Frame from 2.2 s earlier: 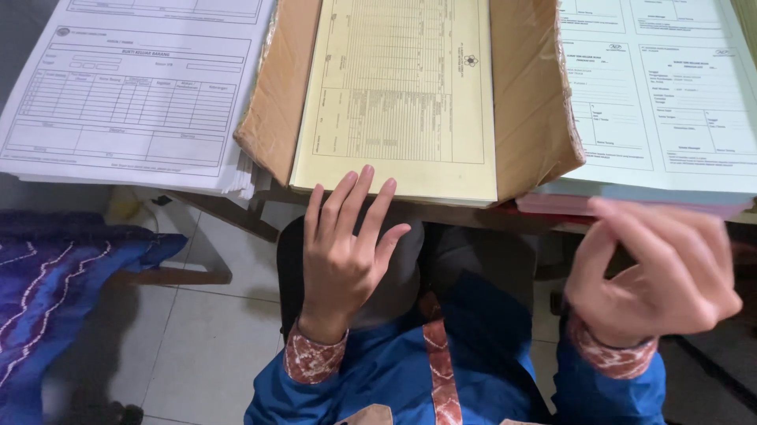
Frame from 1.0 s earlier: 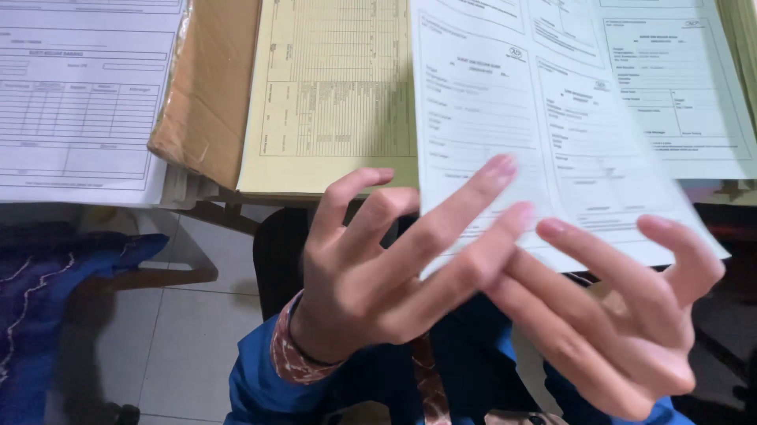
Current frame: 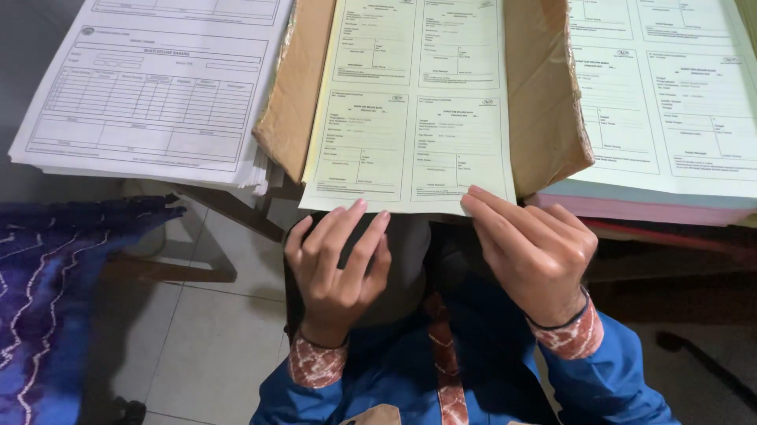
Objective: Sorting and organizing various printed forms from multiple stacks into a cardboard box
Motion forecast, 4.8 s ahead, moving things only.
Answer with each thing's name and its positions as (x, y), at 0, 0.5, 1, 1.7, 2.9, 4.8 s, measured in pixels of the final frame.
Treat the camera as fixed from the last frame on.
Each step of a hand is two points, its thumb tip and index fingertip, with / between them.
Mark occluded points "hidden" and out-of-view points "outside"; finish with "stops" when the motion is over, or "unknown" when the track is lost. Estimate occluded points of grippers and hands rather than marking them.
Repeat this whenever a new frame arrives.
light green four-panel form: (414, 90) (404, 69) (388, 77) (388, 77) (388, 77) hidden
white form with two tables: (172, 35) (172, 35) (170, 66) (310, 122) (358, 113) (347, 85)
left hand: (383, 230)/(382, 213) (374, 226)/(363, 207) (180, 206)/(170, 173) (339, 291)/(328, 312) (365, 247)/(368, 234) (432, 264)/(417, 225)
right hand: (476, 203)/(469, 202) (468, 192)/(466, 195) (493, 205)/(494, 211) (454, 295)/(487, 308) (437, 272)/(446, 258) unknown

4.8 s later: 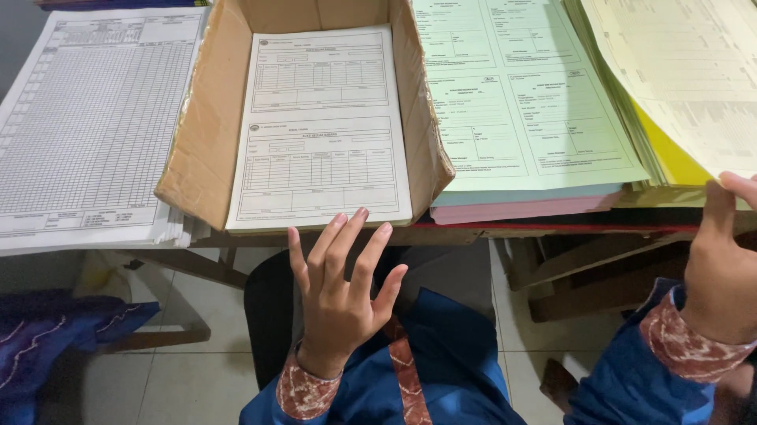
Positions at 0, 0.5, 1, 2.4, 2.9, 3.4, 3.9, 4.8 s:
yellow form with emblem and dense table: hidden (634, 95) (438, 134) (331, 117) (329, 114) (329, 114) (329, 114) hidden
light green four-panel form: (503, 77) (503, 77) (503, 77) (503, 77) (516, 82) (545, 68) (394, 102) (341, 116)
left hand: (406, 263)/(389, 230) (414, 258)/(403, 235) (382, 278)/(384, 270) (389, 242)/(363, 195) (382, 246)/(355, 200) (388, 247)/(361, 203) (365, 237)/(369, 237) (348, 248)/(330, 224)

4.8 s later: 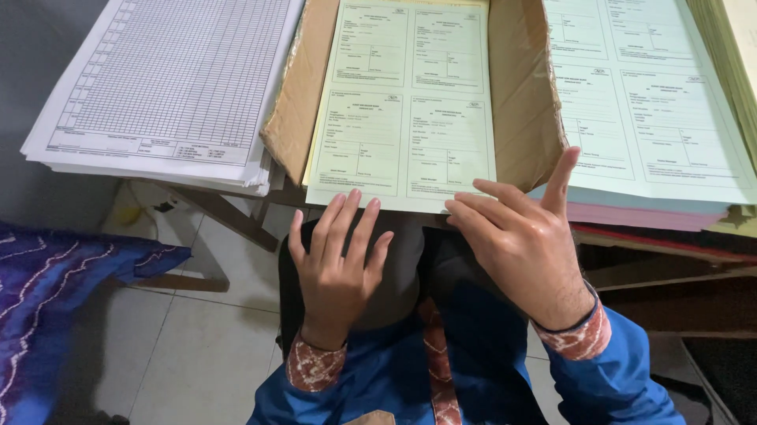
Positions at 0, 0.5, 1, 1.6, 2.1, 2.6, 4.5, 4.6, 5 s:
white grid form: (175, 65) (175, 65) (175, 65) (98, 109) (329, 141) (414, 160) (427, 93) stops
yellow form with ruled table: (745, 35) (745, 35) (745, 35) (745, 35) (745, 35) (745, 35) hidden outside outside
left hand: (389, 229)/(376, 202) (398, 222)/(383, 188) (212, 201)/(193, 141) (123, 203)/(121, 193) (440, 261)/(439, 256) (441, 259)/(447, 253) (508, 244)/(517, 237) (519, 246)/(529, 241) (563, 235)/(588, 226)
right hand: (447, 210)/(449, 209) (461, 194)/(456, 208) (469, 230)/(454, 240) (489, 225)/(479, 235) (474, 254)/(503, 250) (499, 254)/(490, 254) unknown

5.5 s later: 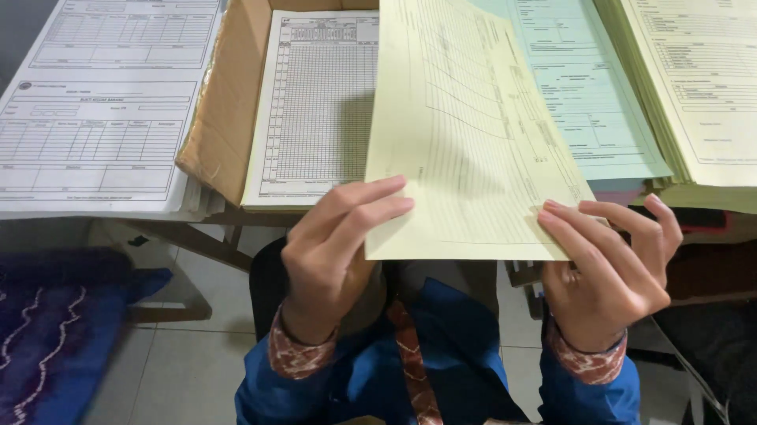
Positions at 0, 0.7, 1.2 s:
yellow form with ruled table: (461, 130) (359, 139) (349, 130)
left hand: (392, 211)/(402, 201) (282, 266)/(263, 246) (386, 240)/(362, 206)
right hand: (569, 209)/(537, 217) (442, 213)/(426, 212) (468, 226)/(471, 218)

